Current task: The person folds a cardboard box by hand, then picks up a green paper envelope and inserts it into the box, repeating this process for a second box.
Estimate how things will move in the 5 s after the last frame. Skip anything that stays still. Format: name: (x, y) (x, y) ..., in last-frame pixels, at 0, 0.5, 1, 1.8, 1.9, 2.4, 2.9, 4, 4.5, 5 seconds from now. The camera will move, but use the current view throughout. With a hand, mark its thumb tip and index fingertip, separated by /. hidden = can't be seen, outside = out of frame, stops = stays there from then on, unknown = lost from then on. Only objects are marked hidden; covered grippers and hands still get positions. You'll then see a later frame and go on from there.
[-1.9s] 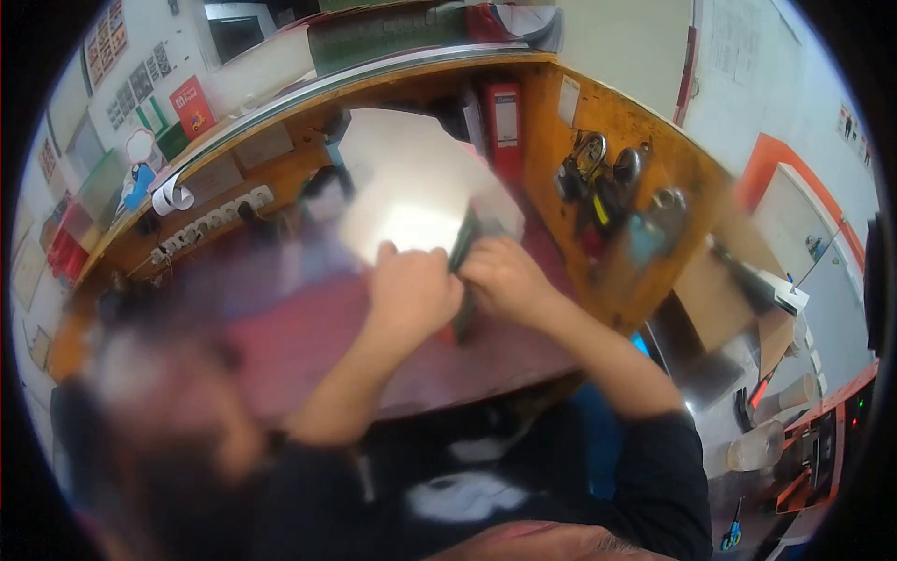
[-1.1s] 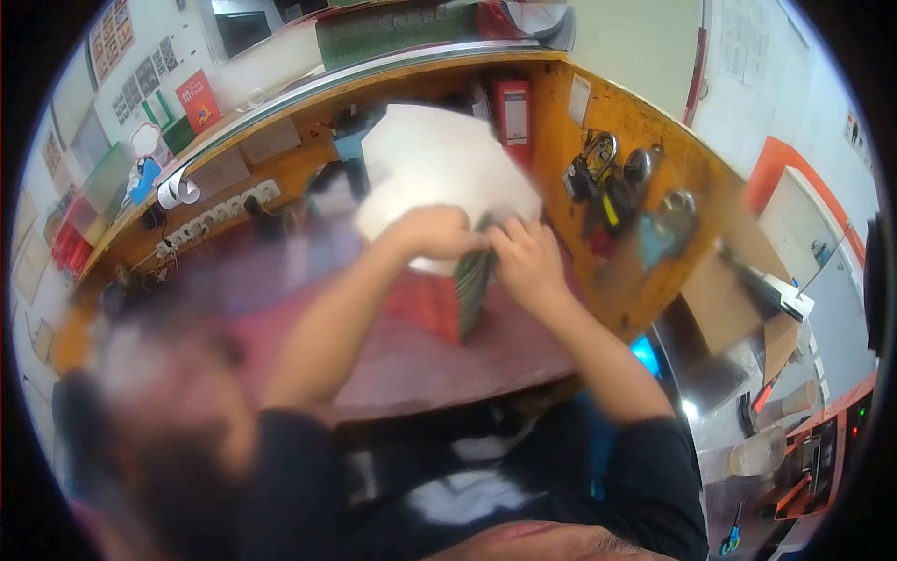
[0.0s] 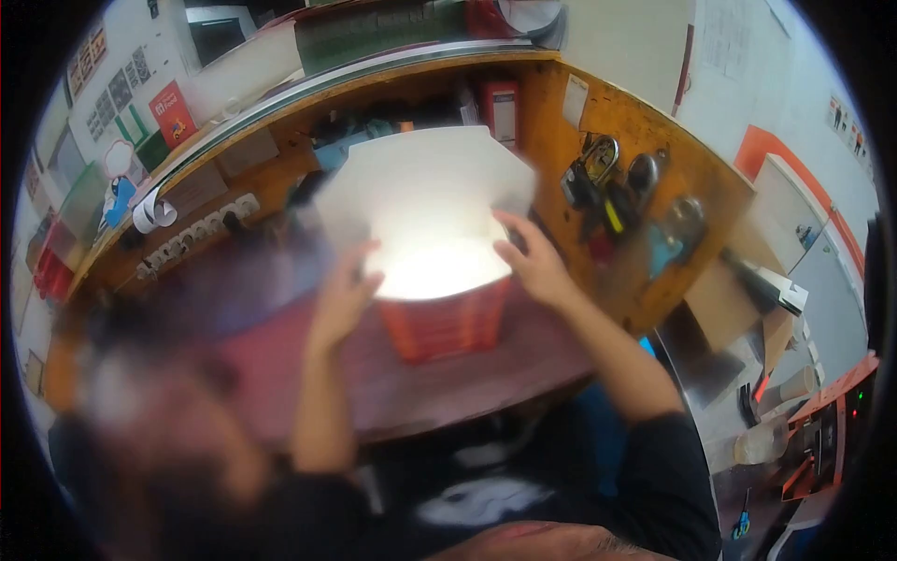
stack of red cardboard boxes: (440, 288) (442, 274) (452, 256) (465, 269) stops
red, green and white folding box: hidden (773, 281) (768, 280) (815, 251) (789, 215) (431, 385) (455, 448) (377, 458) (371, 455) (410, 430)
left hand: (376, 274)/(372, 246) (432, 320)/(373, 255) (446, 289)/(394, 224) (403, 352)/(375, 339) (429, 377)/(411, 367) (424, 459)/(439, 451) (435, 491)/(437, 494) (364, 488)/(367, 418) (312, 483)/(339, 413) (504, 461)/(490, 417)
right hand: (495, 250)/(497, 217) (791, 274)/(795, 266) (775, 304)/(777, 308) (815, 285)/(811, 290) (787, 307)/(784, 301) (527, 506)/(505, 467) (500, 509)/(524, 492) (443, 540)/(424, 541) (446, 477)/(450, 465) (444, 490)/(452, 407)

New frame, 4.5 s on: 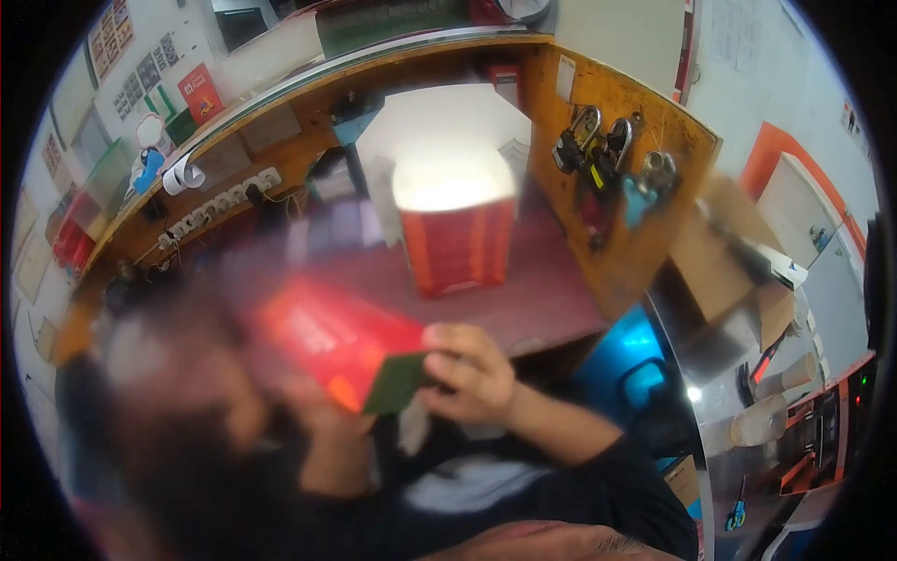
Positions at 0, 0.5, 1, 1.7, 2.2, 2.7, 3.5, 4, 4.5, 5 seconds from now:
stack of red cardboard boxes: (453, 219) (453, 219) (453, 219) (453, 219) (453, 219) (453, 219) (453, 219) (454, 237) (450, 236) (440, 262)
red, green and white folding box: (350, 351) (390, 335) (381, 349) (382, 305) (422, 299) (411, 273) (472, 141) (435, 134) (441, 150) (411, 161)
left hand: (294, 372)/(329, 316) (480, 388)/(466, 340) (384, 355)/(399, 334) (402, 367)/(413, 357) (375, 394)/(365, 391) (416, 373)/(389, 385) (387, 254)/(351, 217) (415, 222)/(381, 188) (415, 217)/(383, 183) (447, 228)/(439, 205)
right hand: (420, 390)/(416, 360) (414, 398)/(422, 304) (464, 378)/(424, 354) (437, 346)/(420, 308) (459, 322)/(460, 314) (441, 353)/(432, 320) (530, 186)/(530, 140) (488, 126)/(481, 100) (487, 132)/(483, 111) (460, 250)/(456, 178)

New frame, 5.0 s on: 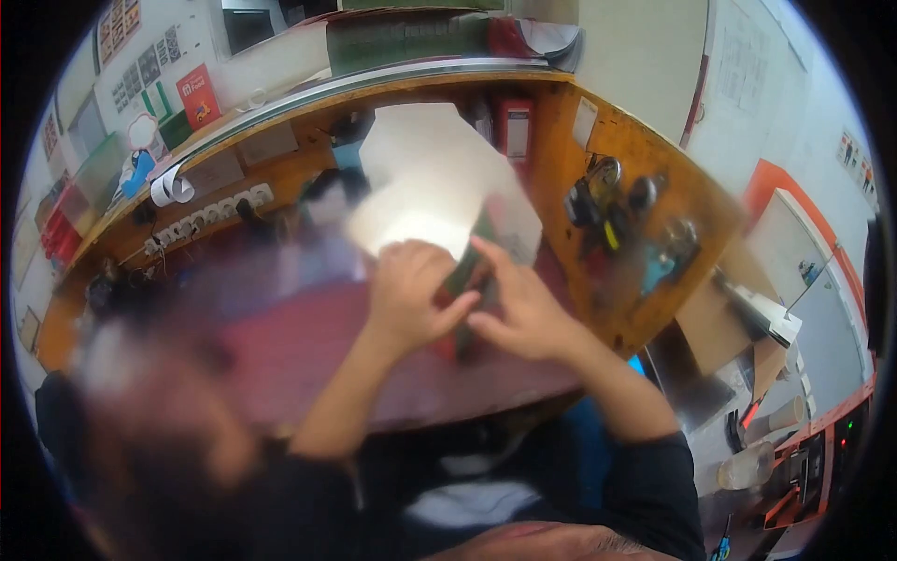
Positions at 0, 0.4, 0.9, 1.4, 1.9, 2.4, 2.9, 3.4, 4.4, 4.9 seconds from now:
stack of red cardboard boxes: (451, 330) (460, 330) (438, 319) (437, 316) (448, 329) (449, 334) (465, 303) stops
red, green and white folding box: (428, 217) (441, 217) (438, 217) (452, 234) (441, 249) (442, 250) (461, 226) (462, 215) stops
red, green and white folding box: hidden hidden hidden hidden hidden hidden (759, 307) (753, 303) (400, 386) (411, 437)
left hand: (460, 291)/(454, 267) (464, 273)/(449, 275) (483, 244)/(460, 251) (446, 211)/(434, 212) (379, 269)/(383, 243) (387, 303)/(359, 254) (445, 296)/(408, 245) (412, 318)/(370, 288) (407, 464)/(417, 457) (391, 491)/(395, 491)
right hand: (473, 317)/(475, 239) (485, 301)/(478, 294) (486, 299)/(477, 282) (516, 269)/(508, 246) (500, 232)/(495, 215) (577, 335)/(591, 308) (760, 337)/(763, 332) (762, 322)/(768, 327) (472, 504)/(472, 479) (465, 505)/(491, 497)

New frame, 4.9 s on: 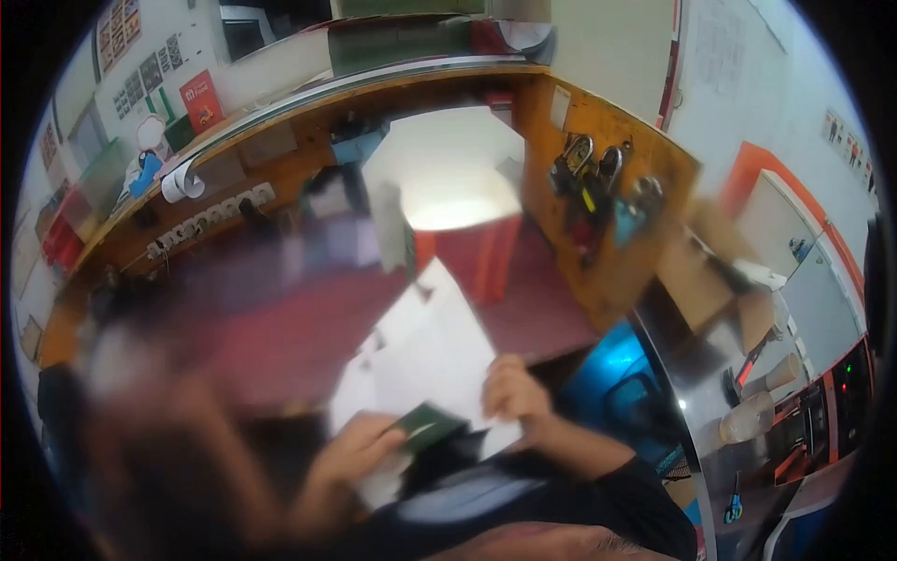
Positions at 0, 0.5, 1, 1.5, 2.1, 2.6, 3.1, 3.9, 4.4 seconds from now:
red, green and white folding box: (421, 376) (401, 377) (361, 362) (359, 366) (403, 384) (408, 382) (384, 382) (421, 377) (415, 326)
left hand: (403, 436)/(407, 442) (386, 414)/(391, 417) (336, 379)/(347, 343) (323, 383)/(352, 343) (390, 394)/(415, 356) (340, 373)/(374, 361) (406, 388)/(420, 373) (402, 442)/(407, 432) (416, 394)/(390, 402)
right hand: (475, 433)/(498, 421) (419, 402)/(404, 385) (405, 448)/(389, 426) (420, 398)/(426, 362) (448, 405)/(432, 359) (446, 446)/(422, 405) (447, 394)/(430, 366) (448, 360)/(439, 346) (437, 382)/(436, 351)

